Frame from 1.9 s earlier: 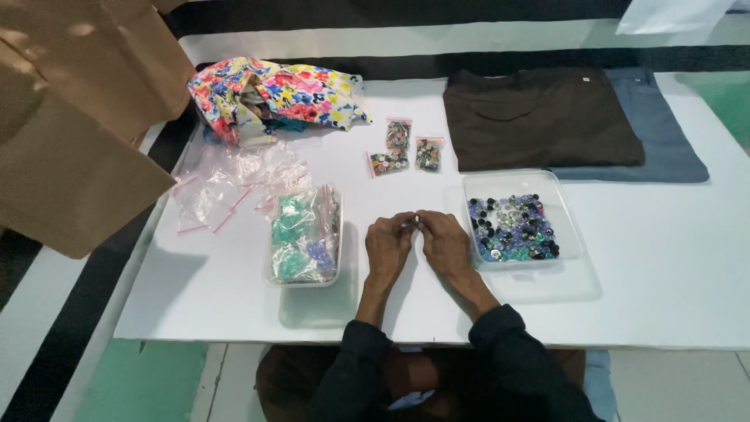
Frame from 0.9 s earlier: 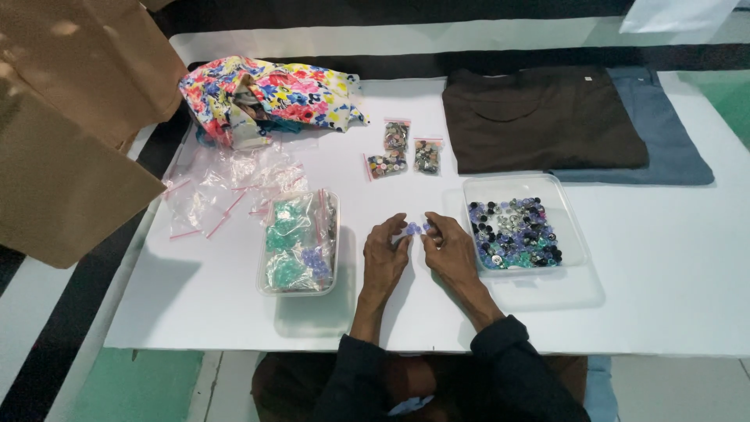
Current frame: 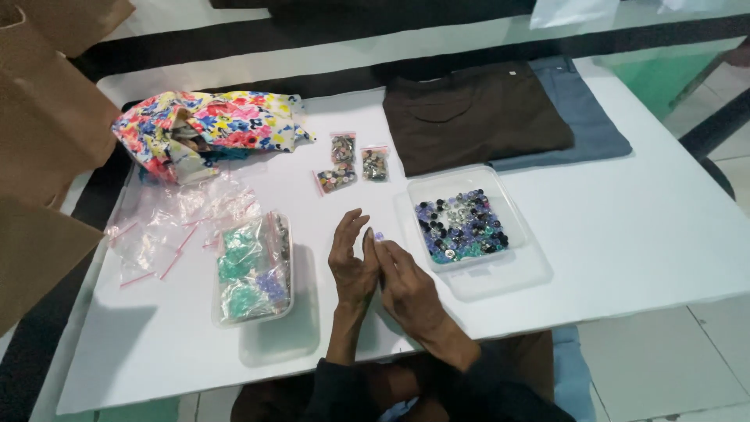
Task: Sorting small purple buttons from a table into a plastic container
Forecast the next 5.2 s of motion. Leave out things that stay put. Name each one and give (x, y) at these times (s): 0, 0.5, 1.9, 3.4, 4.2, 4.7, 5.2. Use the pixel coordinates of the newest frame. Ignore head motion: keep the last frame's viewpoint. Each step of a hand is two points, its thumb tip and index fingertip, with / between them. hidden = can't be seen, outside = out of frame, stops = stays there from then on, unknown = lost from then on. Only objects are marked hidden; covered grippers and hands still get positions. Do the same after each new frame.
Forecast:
bunch of small purple buttons: hidden hidden hidden (458, 196) (460, 194) (478, 193) hidden
left hand: (368, 232)/(367, 217) (437, 239)/(440, 246) (437, 212)/(441, 210) (454, 205)/(460, 190) (458, 194)/(463, 187) (454, 183)/(452, 182) (447, 181)/(446, 177)
right hand: (388, 267)/(373, 243) (457, 231)/(453, 230) (472, 201)/(463, 195) (458, 195)/(456, 194) (468, 190)/(462, 191) (480, 162)/(463, 186) (469, 204)/(463, 199)

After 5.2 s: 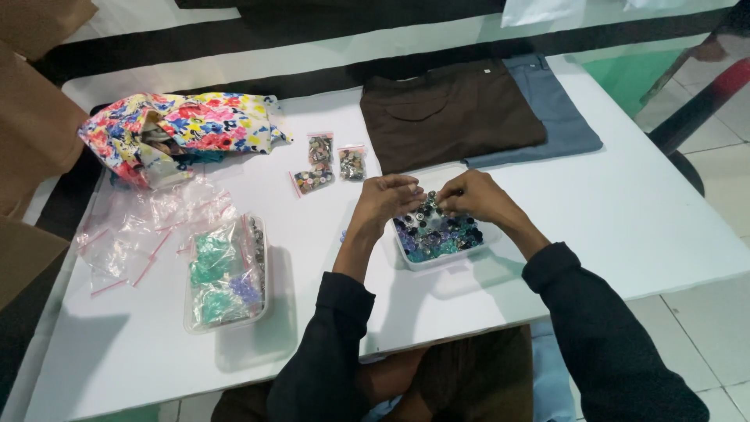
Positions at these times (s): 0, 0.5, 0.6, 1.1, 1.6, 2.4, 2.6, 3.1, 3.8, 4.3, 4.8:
bunch of small purple buttons: hidden hidden hidden (424, 190) (435, 191) (372, 203) (352, 230) (349, 243) (352, 242) (346, 244) (346, 244)
left hand: (417, 185)/(418, 181) (415, 186)/(415, 181) (413, 184)/(415, 181) (419, 188)/(422, 182) (418, 188)/(420, 183) (370, 211)/(370, 194) (346, 238)/(347, 227) (344, 253)/(340, 232) (342, 254)/(332, 232) (336, 241)/(331, 229) (409, 211)/(421, 210)
right hand: (441, 207)/(435, 202) (441, 216)/(438, 212) (435, 213)/(438, 208) (429, 190)/(430, 182) (446, 159)/(427, 182) (377, 206)/(369, 196) (355, 231)/(349, 227) (357, 249)/(353, 229) (366, 248)/(363, 226) (359, 254)/(352, 238) (447, 203)/(440, 199)

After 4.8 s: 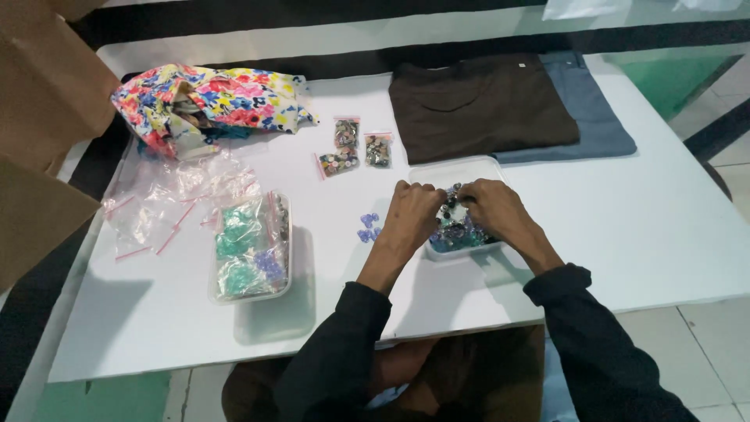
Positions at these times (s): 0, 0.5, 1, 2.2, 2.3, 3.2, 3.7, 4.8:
left hand: (428, 208)/(439, 208) (418, 200)/(426, 188) (424, 196)/(434, 189) (368, 246)/(359, 228) (368, 244)/(360, 227) (365, 249)/(360, 229) (327, 260)/(327, 244) (213, 209)/(212, 205)
right hand: (466, 202)/(460, 198) (441, 201)/(435, 199) (446, 190)/(435, 184) (385, 242)/(385, 216) (385, 240)/(380, 217) (372, 246)/(368, 223) (349, 236)/(343, 220) (233, 190)/(234, 184)

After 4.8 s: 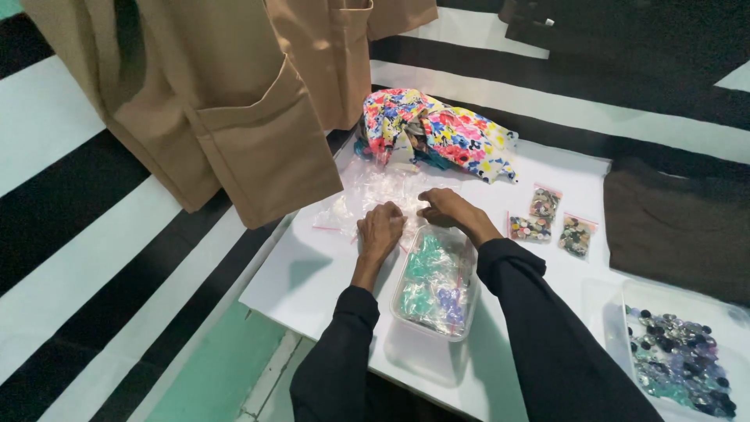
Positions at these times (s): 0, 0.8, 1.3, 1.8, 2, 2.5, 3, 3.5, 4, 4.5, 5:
small clear zip bag: (409, 211) (421, 193) (513, 186) (577, 250) (553, 281) (539, 294) (556, 301) (571, 294) (571, 318) (599, 363) (582, 351)
left hand: (401, 219)/(400, 215) (412, 200)/(407, 188) (501, 196)/(495, 191) (559, 252)/(550, 250) (561, 267)/(549, 269) (555, 302)/(550, 298) (551, 307)/(550, 299) (554, 297)/(567, 291) (558, 305)/(577, 300) (590, 372)/(596, 367) (569, 361)/(567, 353)
right hand: (419, 208)/(419, 202) (429, 182)/(430, 175) (539, 174)/(542, 172) (594, 244)/(592, 244) (584, 273)/(609, 253) (555, 315)/(554, 291) (565, 315)/(569, 303) (597, 319)/(569, 299) (576, 340)/(573, 342) (618, 381)/(604, 369) (602, 363)/(591, 349)

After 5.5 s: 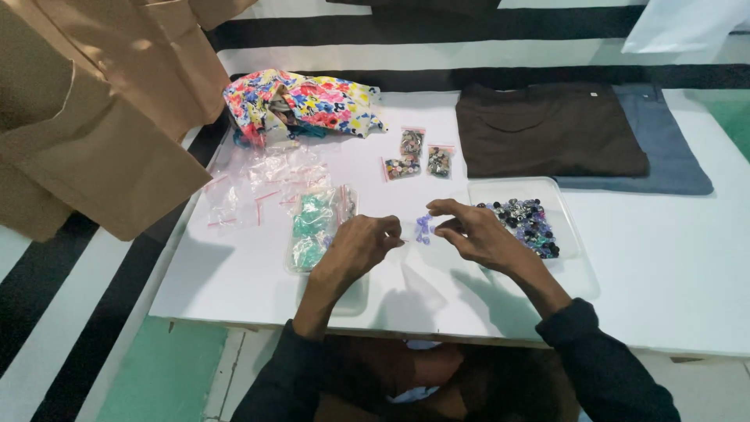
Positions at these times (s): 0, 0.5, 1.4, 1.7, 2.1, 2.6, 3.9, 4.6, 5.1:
bunch of small purple buttons: (423, 229) (423, 229) (423, 229) (423, 229) (423, 229) hidden (420, 221) (418, 226) (400, 253)
small clear zip bag: (412, 230) (397, 240) (401, 239) (397, 245) (387, 243) (386, 245) (392, 242) (400, 244) (399, 243)
left hand: (396, 242)/(396, 239) (386, 244)/(386, 240) (396, 241)/(396, 233) (393, 238)/(393, 233) (382, 236)/(380, 232) (382, 238)/(381, 232) (389, 234)/(387, 230) (394, 236)/(392, 233) (395, 236)/(393, 231)
right hand: (438, 233)/(428, 211) (434, 238)/(432, 234) (409, 229)/(403, 222) (412, 224)/(402, 219) (403, 250)/(396, 242) (414, 227)/(414, 218) (429, 227)/(425, 220) (436, 229)/(434, 224) (419, 215)/(420, 207)

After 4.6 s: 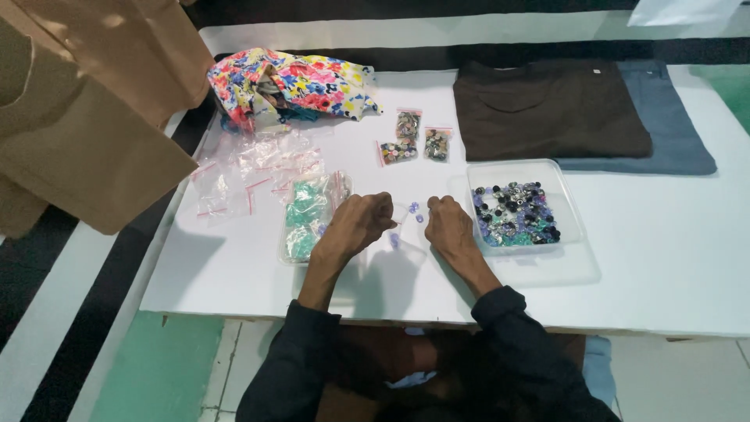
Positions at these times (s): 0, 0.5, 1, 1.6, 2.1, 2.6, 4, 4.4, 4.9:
bunch of small purple buttons: (415, 211) (397, 239) (402, 237) (392, 235) (396, 236) (401, 232) (410, 227) (414, 227) (420, 226)
small clear zip bag: (397, 230) (396, 229) (400, 229) (390, 226) (394, 228) (396, 223) (406, 215) (408, 218) (413, 220)
left hand: (391, 222)/(390, 218) (392, 222)/(390, 217) (398, 222)/(394, 216) (387, 221)/(384, 217) (390, 223)/(388, 216) (394, 220)/(393, 214) (399, 217)/(400, 172) (416, 214)/(400, 202) (411, 212)/(410, 204)
right hand: (434, 213)/(431, 209) (416, 200)/(418, 191) (406, 210)/(405, 202) (411, 212)/(411, 196) (419, 212)/(418, 203) (399, 203)/(396, 191) (418, 214)/(413, 207) (417, 213)/(422, 181) (415, 206)/(409, 203)

